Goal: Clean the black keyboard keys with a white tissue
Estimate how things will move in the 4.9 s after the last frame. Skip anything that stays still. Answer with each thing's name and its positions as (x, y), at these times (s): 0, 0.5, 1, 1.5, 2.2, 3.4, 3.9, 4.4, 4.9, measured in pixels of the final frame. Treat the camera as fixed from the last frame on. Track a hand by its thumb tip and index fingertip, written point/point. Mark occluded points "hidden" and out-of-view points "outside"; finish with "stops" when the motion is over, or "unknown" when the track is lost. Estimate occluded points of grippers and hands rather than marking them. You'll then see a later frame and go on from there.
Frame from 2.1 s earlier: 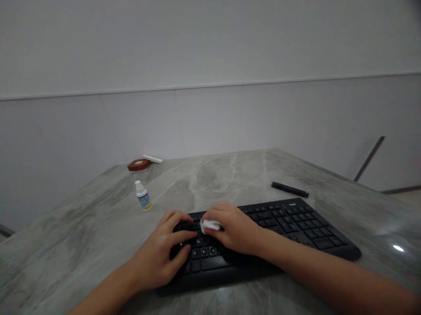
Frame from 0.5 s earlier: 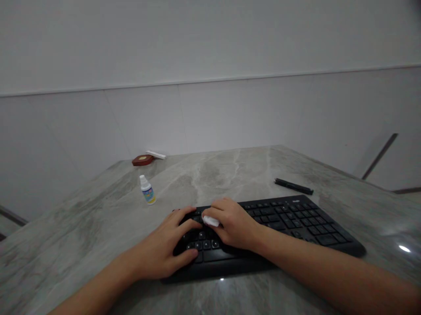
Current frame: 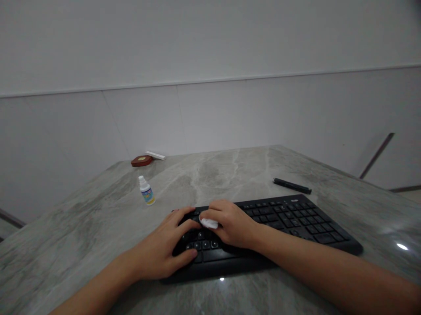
left hand: (190, 253)/(202, 231) (190, 253)/(202, 231) (190, 253)/(202, 231) (190, 253)/(203, 231) (190, 253)/(202, 231) (190, 252)/(203, 230) (191, 250)/(204, 233) (193, 246)/(207, 241) (192, 246)/(206, 242)

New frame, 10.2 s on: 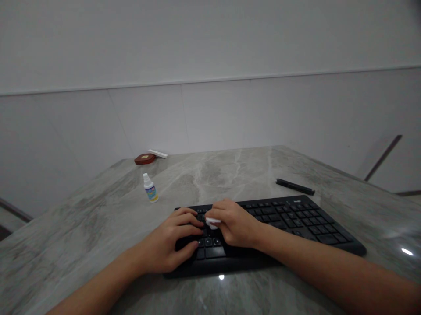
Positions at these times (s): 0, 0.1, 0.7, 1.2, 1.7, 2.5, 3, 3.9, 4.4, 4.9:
left hand: (195, 243)/(208, 240) (195, 243)/(208, 240) (195, 243)/(207, 239) (196, 242)/(208, 240) (195, 242)/(208, 239) (195, 242)/(208, 239) (197, 250)/(210, 228) (197, 253)/(213, 225) (198, 251)/(213, 226) (198, 248)/(212, 224)
right hand: (216, 221)/(209, 226) (217, 218)/(209, 223) (215, 217)/(207, 221) (212, 218)/(205, 220) (210, 224)/(210, 230) (208, 216)/(206, 217) (216, 221)/(211, 222) (216, 219)/(212, 222) stops

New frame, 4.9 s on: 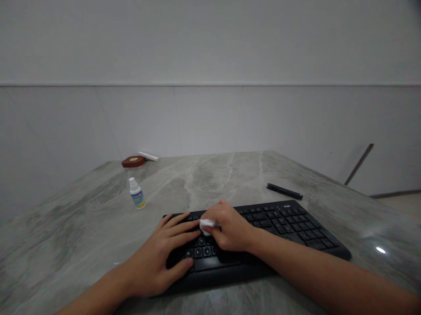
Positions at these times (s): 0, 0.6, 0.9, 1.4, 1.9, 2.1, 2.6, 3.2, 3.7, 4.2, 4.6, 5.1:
white tissue: (207, 226) (206, 224) (206, 226) (206, 225) (206, 225) (207, 225) (206, 225) (206, 226) (207, 220) (205, 220) (207, 219) (211, 218)
left hand: (187, 259)/(203, 233) (185, 251)/(203, 234) (188, 251)/(208, 233) (187, 252)/(208, 235) (188, 253)/(206, 240) stops
right hand: (207, 227)/(206, 232) (207, 228)/(204, 229) (207, 229)/(205, 231) (208, 229)/(204, 229) (208, 226)/(203, 230) (207, 227)/(204, 231) (206, 225)/(205, 230) (205, 227)/(206, 232) (205, 223)/(205, 227) (205, 224)/(204, 226) (206, 220)/(207, 225) (208, 219)/(213, 227)

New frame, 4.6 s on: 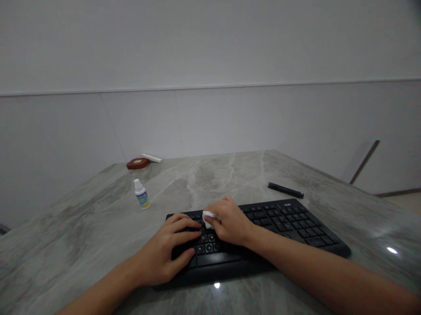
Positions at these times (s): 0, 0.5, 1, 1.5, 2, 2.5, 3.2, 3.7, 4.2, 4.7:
right hand: (207, 219)/(208, 224) (210, 218)/(214, 225) (209, 218)/(214, 227) (207, 222)/(212, 230) (205, 223)/(205, 227) (208, 228)/(208, 233) (205, 223)/(210, 228) stops

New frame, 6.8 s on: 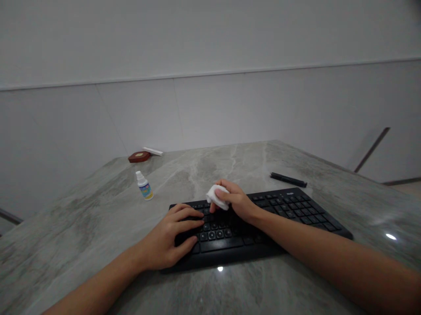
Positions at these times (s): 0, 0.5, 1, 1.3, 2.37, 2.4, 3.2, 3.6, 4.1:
white tissue: (218, 197) (216, 192) (216, 206) (215, 207) (215, 208) (215, 211) (212, 216) (214, 215) (225, 193)
right hand: (212, 192)/(213, 193) (211, 192)/(208, 186) (211, 205)/(210, 207) (210, 208)/(208, 211) (210, 208)/(208, 209) (210, 210)/(207, 211) (208, 216)/(204, 219) (211, 214)/(207, 218) (219, 194)/(213, 190)

